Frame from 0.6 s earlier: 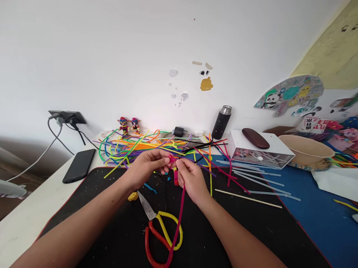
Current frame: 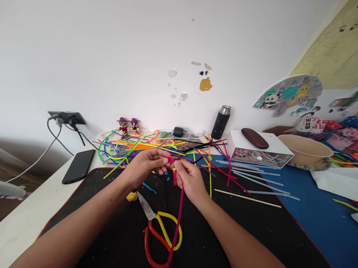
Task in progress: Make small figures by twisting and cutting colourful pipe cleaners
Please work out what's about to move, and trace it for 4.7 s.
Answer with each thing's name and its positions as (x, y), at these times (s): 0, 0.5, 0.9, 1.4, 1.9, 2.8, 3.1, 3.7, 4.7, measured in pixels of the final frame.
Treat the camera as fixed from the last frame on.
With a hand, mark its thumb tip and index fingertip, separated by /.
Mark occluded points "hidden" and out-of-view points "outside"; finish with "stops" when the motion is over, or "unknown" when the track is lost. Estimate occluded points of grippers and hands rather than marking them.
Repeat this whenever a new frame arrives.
left hand: (170, 160)/(169, 157) (171, 163)/(169, 160) (170, 163)/(167, 162) (171, 162)/(169, 160) (171, 160)/(167, 159) (167, 161)/(165, 161) (167, 168)/(168, 170) (178, 182)/(170, 179) (177, 172)/(169, 172)
right hand: (175, 160)/(170, 169) (175, 161)/(169, 170) (174, 161)/(170, 170) (170, 164)/(168, 174) (169, 165)/(166, 174) (160, 180)/(167, 193) (164, 178)/(170, 188) (176, 161)/(174, 173) (170, 165)/(172, 177)

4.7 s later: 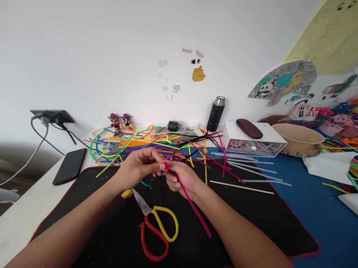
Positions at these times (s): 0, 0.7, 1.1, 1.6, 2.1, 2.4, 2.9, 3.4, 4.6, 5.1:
left hand: (169, 167)/(161, 167) (160, 159)/(160, 162) (161, 166)/(161, 168) (166, 168)/(161, 168) (161, 159)/(159, 161) (162, 167)/(160, 169) (165, 162)/(159, 161) (160, 160)/(158, 163) (163, 158)/(160, 159) (161, 156)/(159, 158)
right hand: (163, 160)/(166, 172) (155, 168)/(157, 182) (166, 164)/(166, 174) (166, 161)/(169, 173) (164, 168)/(164, 175) (167, 164)/(171, 174) (163, 161)/(162, 171) (165, 165)/(166, 175) (160, 171)/(159, 181) (161, 168)/(158, 176)

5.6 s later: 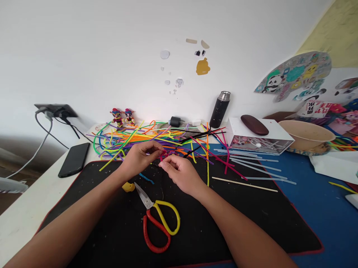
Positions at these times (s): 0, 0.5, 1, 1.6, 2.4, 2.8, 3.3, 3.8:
left hand: (164, 152)/(163, 153) (164, 152)/(163, 153) (166, 151)/(162, 152) (165, 151)/(163, 153) (165, 150)/(163, 151) (166, 150)/(160, 148) (165, 151)/(162, 149) (166, 158)/(167, 160)
right hand: (160, 163)/(162, 168) (161, 163)/(162, 167) (164, 158)/(163, 164) (163, 157)/(167, 164) (162, 160)/(164, 165) (161, 163)/(162, 168) (161, 165)/(163, 171) (167, 161)/(170, 169)

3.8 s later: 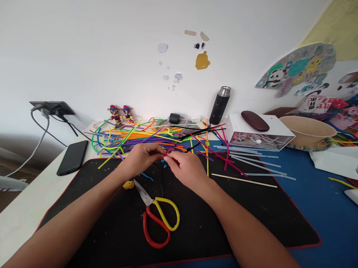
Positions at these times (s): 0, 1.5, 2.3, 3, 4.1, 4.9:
left hand: (165, 155)/(166, 157) (166, 150)/(162, 149) (168, 150)/(167, 149) (168, 154)/(172, 147) (168, 154)/(167, 153) (170, 156)/(167, 155)
right hand: (165, 158)/(169, 166) (165, 152)/(160, 161) (167, 149)/(164, 161) (165, 151)/(164, 160) (168, 149)/(167, 159) (168, 151)/(167, 161)

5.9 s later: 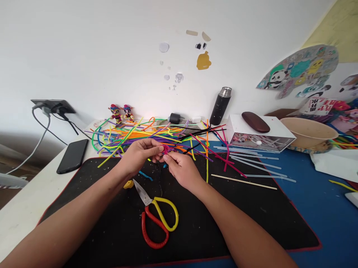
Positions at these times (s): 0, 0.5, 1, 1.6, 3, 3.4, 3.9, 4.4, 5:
magenta pipe cleaner figure: (168, 151) (168, 157) (169, 157) (168, 155) (169, 156) (169, 155) (171, 159) (168, 159) (165, 156)
left hand: (168, 151)/(162, 151) (164, 164)/(160, 162) (156, 173)/(154, 175) (164, 157)/(158, 158) (162, 160)/(157, 161) (166, 161)/(161, 159) (158, 176)/(154, 176) (161, 164)/(157, 164) (164, 157)/(159, 158)
right hand: (164, 156)/(160, 165) (158, 163)/(161, 176) (161, 169)/(162, 175) (162, 162)/(167, 173) (164, 163)/(167, 170) (162, 163)/(166, 176) (161, 172)/(165, 177) (165, 163)/(165, 171) (161, 157)/(164, 162)

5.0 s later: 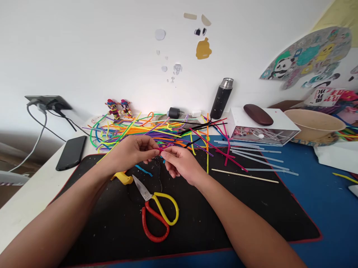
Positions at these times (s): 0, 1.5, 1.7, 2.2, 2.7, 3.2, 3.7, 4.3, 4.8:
magenta pipe cleaner figure: (164, 151) (166, 149) (166, 150) (164, 150) (163, 152) (169, 157) stops
left hand: (163, 153)/(158, 154) (164, 152)/(158, 153) (164, 152)/(158, 154) (163, 150)/(158, 152) (163, 148)/(157, 155) (165, 150)/(163, 144) (167, 153)/(164, 152) (167, 151)/(165, 151) (169, 152)/(168, 149)
right hand: (160, 153)/(163, 157) (163, 151)/(162, 151) (165, 152)/(162, 151) (165, 151)/(160, 150) (164, 152)/(163, 153) (165, 147)/(167, 155) (164, 149)/(167, 156) (165, 148)/(168, 155) (167, 145)/(171, 154)

